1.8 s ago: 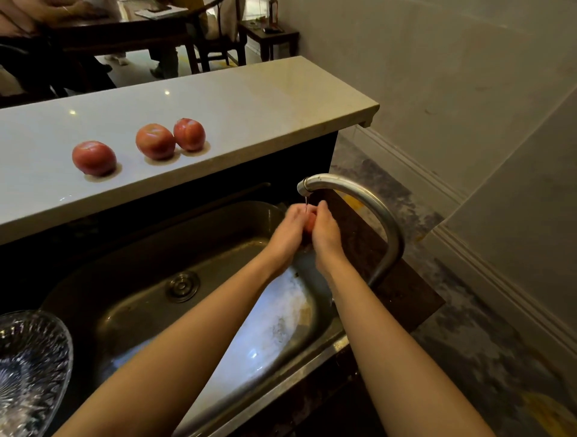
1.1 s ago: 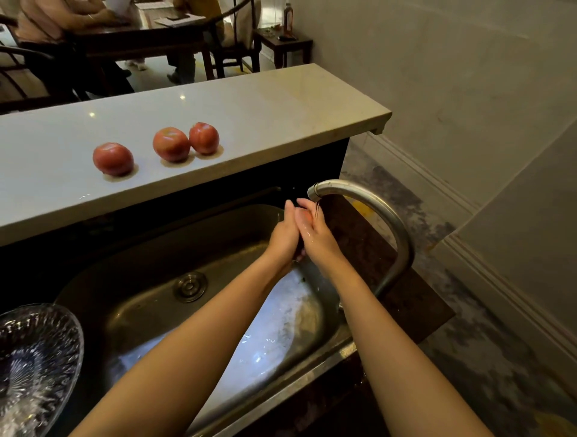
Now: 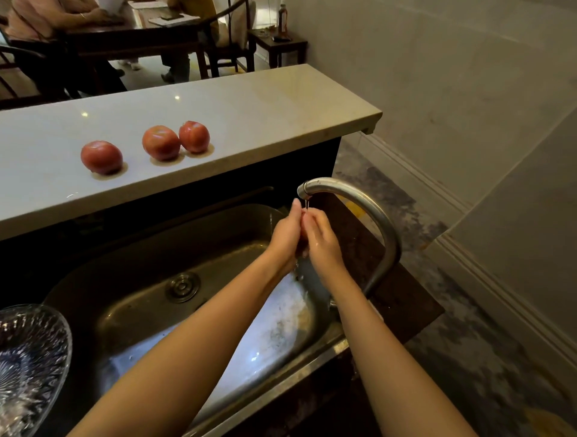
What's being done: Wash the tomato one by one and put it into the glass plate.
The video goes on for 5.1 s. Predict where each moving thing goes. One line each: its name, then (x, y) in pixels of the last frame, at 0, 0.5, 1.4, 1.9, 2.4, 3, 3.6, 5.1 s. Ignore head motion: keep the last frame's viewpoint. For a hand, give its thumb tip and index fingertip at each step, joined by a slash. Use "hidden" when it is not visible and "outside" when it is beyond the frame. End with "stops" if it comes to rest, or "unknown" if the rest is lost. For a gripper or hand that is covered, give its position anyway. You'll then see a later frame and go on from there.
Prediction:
red tomato: (305, 225) (308, 227) (304, 227) (305, 226) (310, 223) (312, 227) (187, 263) outside
left hand: (300, 201)/(322, 217) (302, 206)/(315, 209) (307, 209)/(314, 210) (309, 203)/(320, 218) (315, 202)/(316, 212) (304, 207)/(323, 221) (202, 270)/(194, 250) (6, 263)/(1, 246)
right hand: (307, 214)/(293, 212) (314, 211)/(304, 199) (311, 208)/(301, 208) (315, 212)/(299, 211) (327, 285)/(326, 284) (336, 294)/(328, 288) (223, 281)/(224, 269) (73, 289)/(81, 280)

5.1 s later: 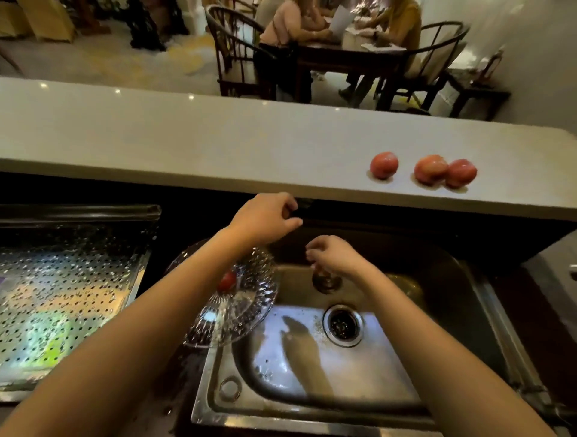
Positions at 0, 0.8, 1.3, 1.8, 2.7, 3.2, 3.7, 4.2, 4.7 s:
dark red tomato: (384, 165) (400, 182) (497, 290) (523, 296) (538, 303) (536, 304) (535, 306) (529, 306) (526, 294)
metal faucet handle: (532, 390) hidden hidden (540, 405) (537, 401) stops
left hand: (302, 218)/(296, 203) (411, 196)/(407, 167) (504, 314)/(509, 286) (529, 319)/(533, 291) (555, 307)/(547, 296) (530, 274)/(551, 289) (554, 286)/(568, 302) (529, 290)/(531, 296) (517, 270)/(532, 293)
right hand: (308, 251)/(307, 245) (402, 233)/(411, 191) (527, 377)/(524, 367) (538, 388)/(529, 380) (539, 352)/(535, 359) (528, 276)/(508, 267) (550, 281)/(518, 275) (531, 284)/(517, 293) (534, 285)/(518, 285)

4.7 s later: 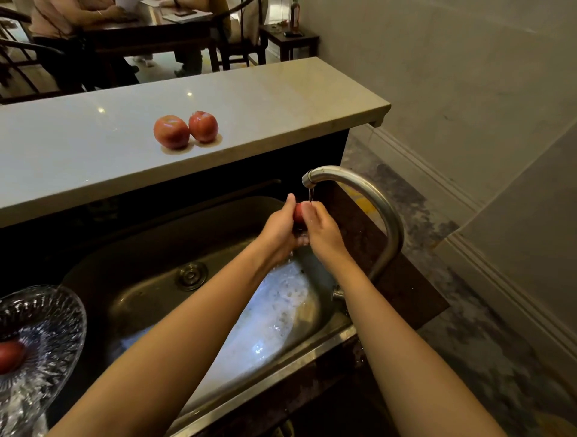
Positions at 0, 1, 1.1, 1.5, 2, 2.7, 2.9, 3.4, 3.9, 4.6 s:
dark red tomato: (301, 214) (300, 211) (310, 213) (310, 216) (310, 219) (298, 220) (280, 219) (118, 223) outside (5, 374)
left hand: (293, 195)/(315, 209) (290, 193)/(316, 206) (299, 199)/(320, 206) (297, 189)/(319, 201) (313, 204)/(317, 202) (317, 232)/(311, 210) (297, 230)/(291, 206) (148, 233)/(147, 206) outside (41, 377)/(16, 353)
right hand: (302, 204)/(293, 208) (307, 202)/(292, 199) (319, 201)/(300, 202) (300, 199)/(292, 195) (322, 232)/(321, 230) (326, 277)/(327, 277) (312, 277)/(319, 278) (153, 211)/(169, 207) (27, 251)/(8, 185) (45, 243)/(11, 184)

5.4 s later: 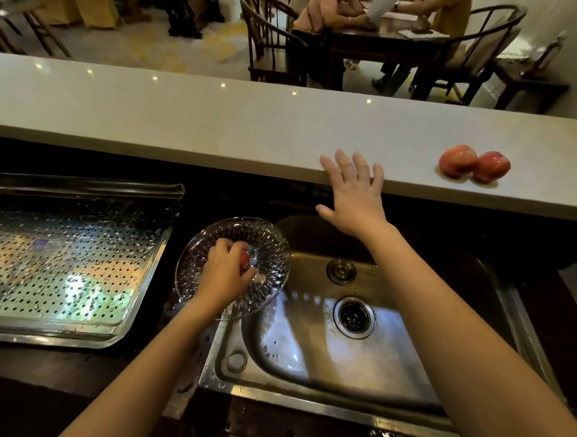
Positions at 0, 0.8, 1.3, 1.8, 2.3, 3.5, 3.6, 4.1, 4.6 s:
orange-red tomato: (458, 161) (458, 161) (453, 164) (490, 242) (524, 289) (549, 310) (549, 308) (547, 306) (554, 289)
left hand: (257, 269)/(247, 245) (464, 173)/(446, 130) (465, 179)/(462, 148) (507, 263)/(506, 232) (548, 317)/(542, 288) (560, 287)/(564, 316) (554, 290)/(563, 308) (559, 289)/(572, 299) (561, 266)/outside
right hand: (318, 202)/(324, 154) (506, 196)/(521, 181) (462, 226)/(521, 180) (524, 295)/(520, 282) (539, 387)/(527, 362) (573, 304)/(553, 287) outside/(555, 286) (573, 293)/(545, 283) outside/(553, 280)

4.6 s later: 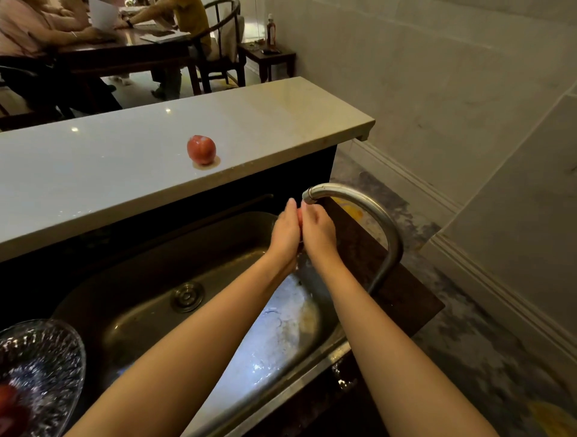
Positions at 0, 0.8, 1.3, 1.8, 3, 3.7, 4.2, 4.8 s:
orange-red tomato: (300, 219) (308, 223) (305, 223) (309, 222) (314, 239) (238, 245) (59, 320) (22, 385)
left hand: (294, 200)/(314, 212) (305, 208)/(313, 212) (294, 204)/(311, 212) (301, 203)/(313, 208) (313, 218)/(321, 234) (246, 261)/(250, 231) (72, 339)/(61, 300) (27, 394)/(16, 361)
right hand: (304, 202)/(296, 213) (310, 207)/(296, 214) (308, 206)/(294, 212) (315, 208)/(301, 212) (338, 290)/(331, 289) (240, 265)/(245, 226) (69, 342)/(65, 300) (33, 397)/(20, 363)

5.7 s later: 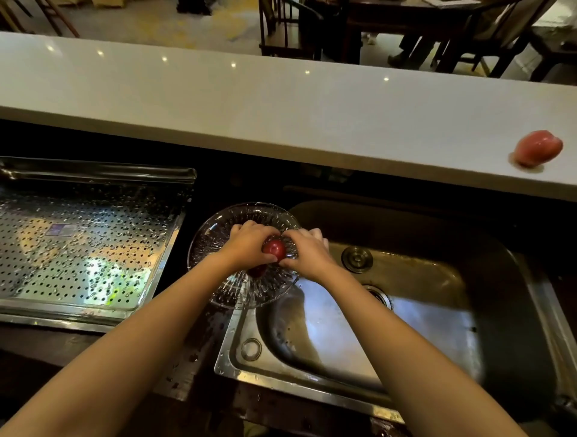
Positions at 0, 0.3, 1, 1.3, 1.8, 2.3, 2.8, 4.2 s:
red tomato: (537, 149) (537, 149) (537, 149) (536, 148) (555, 240) outside outside outside
left hand: (278, 256)/(280, 228) (321, 233)/(323, 206) (567, 167)/(538, 117) (554, 164)/(543, 133) (574, 262)/outside outside outside outside
right hand: (276, 260)/(282, 230) (318, 234)/(324, 203) (514, 198)/outside (499, 207)/outside (530, 303)/(553, 279) outside/(571, 362) outside outside

